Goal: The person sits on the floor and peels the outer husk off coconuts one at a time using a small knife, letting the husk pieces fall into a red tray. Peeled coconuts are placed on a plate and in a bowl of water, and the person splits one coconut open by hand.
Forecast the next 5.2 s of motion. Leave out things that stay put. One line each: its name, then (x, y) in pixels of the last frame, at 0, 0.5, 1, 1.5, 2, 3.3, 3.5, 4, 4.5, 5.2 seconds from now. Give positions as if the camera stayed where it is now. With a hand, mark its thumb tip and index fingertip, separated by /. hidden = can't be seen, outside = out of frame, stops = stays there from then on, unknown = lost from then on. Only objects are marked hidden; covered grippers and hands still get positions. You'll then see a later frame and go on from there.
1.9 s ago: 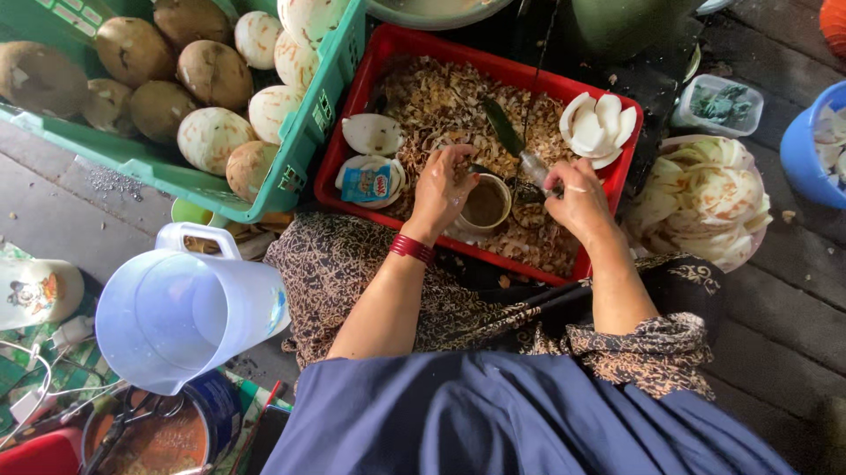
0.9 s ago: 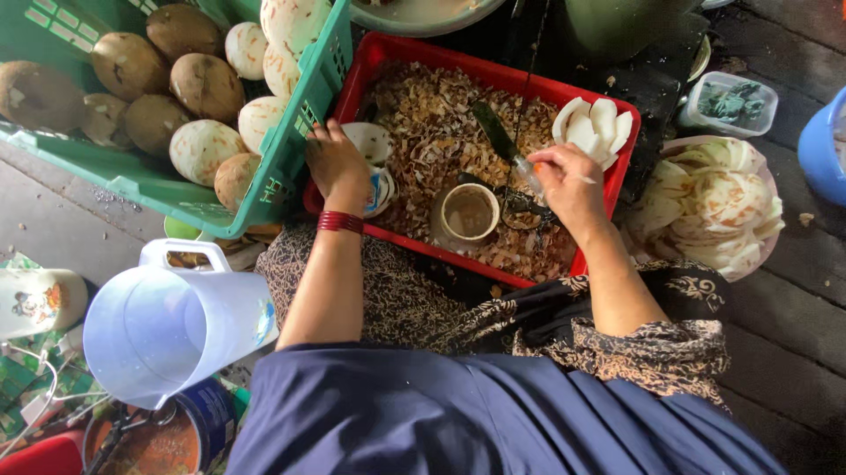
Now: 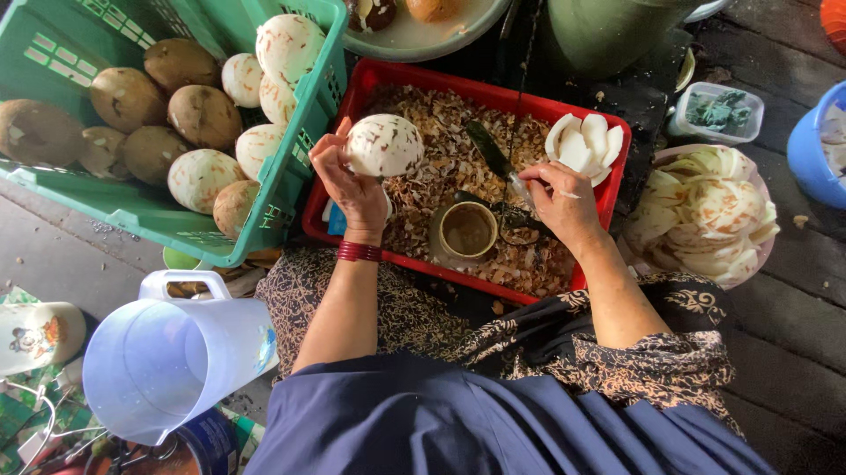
curved white coconut piece with brown flecks: (383, 145) (428, 153) (497, 180) hidden hidden (368, 172) stops
small blue packet: (337, 220) (337, 220) (337, 220) (337, 220) (337, 220) (337, 220) (355, 213) (353, 143) (369, 132) (369, 132)
left hand: (361, 154)/(345, 155) (419, 176)/(406, 156) (476, 218)/(466, 163) (513, 441)/(535, 396) (496, 410)/(514, 392) (321, 201)/(318, 198) (341, 216)/(312, 192) (335, 160)/(326, 144) (380, 237)/(362, 204) (354, 181)/(355, 191)
right hand: (531, 178)/(523, 173) (523, 181)/(518, 177) (523, 195)/(525, 153) (633, 449)/(658, 467) unknown

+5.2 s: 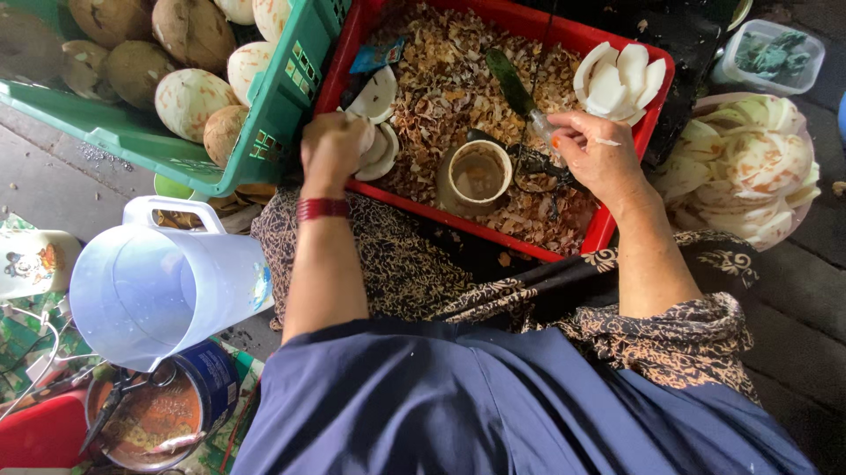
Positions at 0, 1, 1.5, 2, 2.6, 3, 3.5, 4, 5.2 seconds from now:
cup-shaped white coconut piece: (358, 135) (494, 95) (525, 119) (365, 96) (385, 66) (621, 313) (584, 365) (539, 426) (379, 88)
knife with dark blade and pale handle: (527, 108) (527, 108) (527, 108) (527, 108) (527, 108) (527, 108) (527, 108) (534, 108) (537, 88)
black-handled peeler: (524, 154) (524, 154) (524, 154) (524, 154) (524, 154) (524, 154) (524, 154) (524, 154) (555, 103)
left hand: (360, 120)/(360, 131) (477, 144)/(486, 136) (491, 163)/(500, 153) (353, 115)/(356, 107) (355, 90)/(368, 64) (485, 339)/(494, 324) (465, 439)/(473, 447) (451, 351)/(458, 361) (378, 122)/(376, 115)
right hand: (557, 137)/(549, 117) (549, 131)/(538, 115) (575, 136)/(549, 112) (581, 114)/(570, 98) (560, 145)/(554, 127) (556, 141)/(549, 125) (551, 134)/(542, 119) (560, 150)/(550, 122) (578, 167)/(576, 131)

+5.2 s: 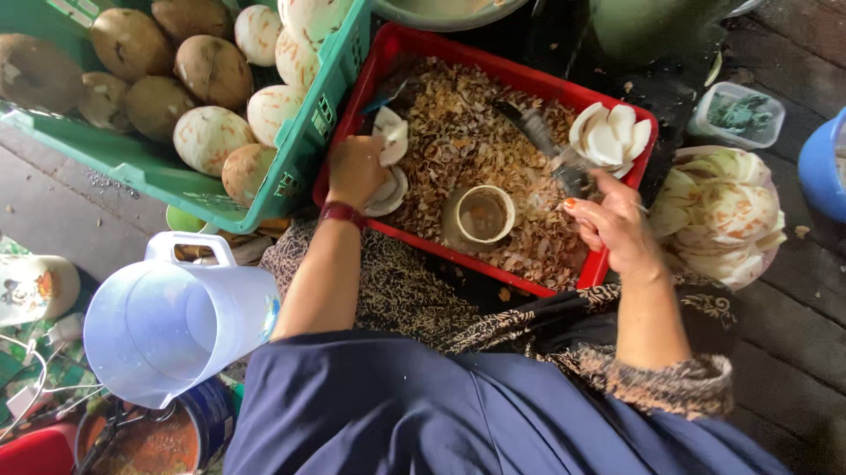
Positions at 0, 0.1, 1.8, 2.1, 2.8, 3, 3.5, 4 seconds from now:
curved white coconut piece with brown flecks: (393, 140) (384, 151) (371, 179) (371, 179) (371, 179) (371, 179) hidden hidden
cup-shaped white coconut piece: (386, 127) (374, 134) (387, 196) (387, 196) hidden hidden hidden hidden
black-handled peeler: (560, 161) (582, 160) (558, 140) (542, 133) (552, 140) (571, 140) (591, 132) (617, 153)
brown unpeeled coconut: (211, 68) (211, 68) (211, 68) (221, 70) outside outside outside outside
left hand: (383, 157)/(382, 151) (383, 171)/(377, 161) (218, 32)/outside (238, 83)/(204, 13) outside (492, 6)/outside outside outside
right hand: (571, 208)/(569, 174) (576, 201)/(575, 167) (574, 177)/(576, 160) (559, 180)/(561, 163) (545, 182)/(543, 169) (551, 187)/(553, 172) (558, 196)/(558, 182) (584, 224)/(587, 211)

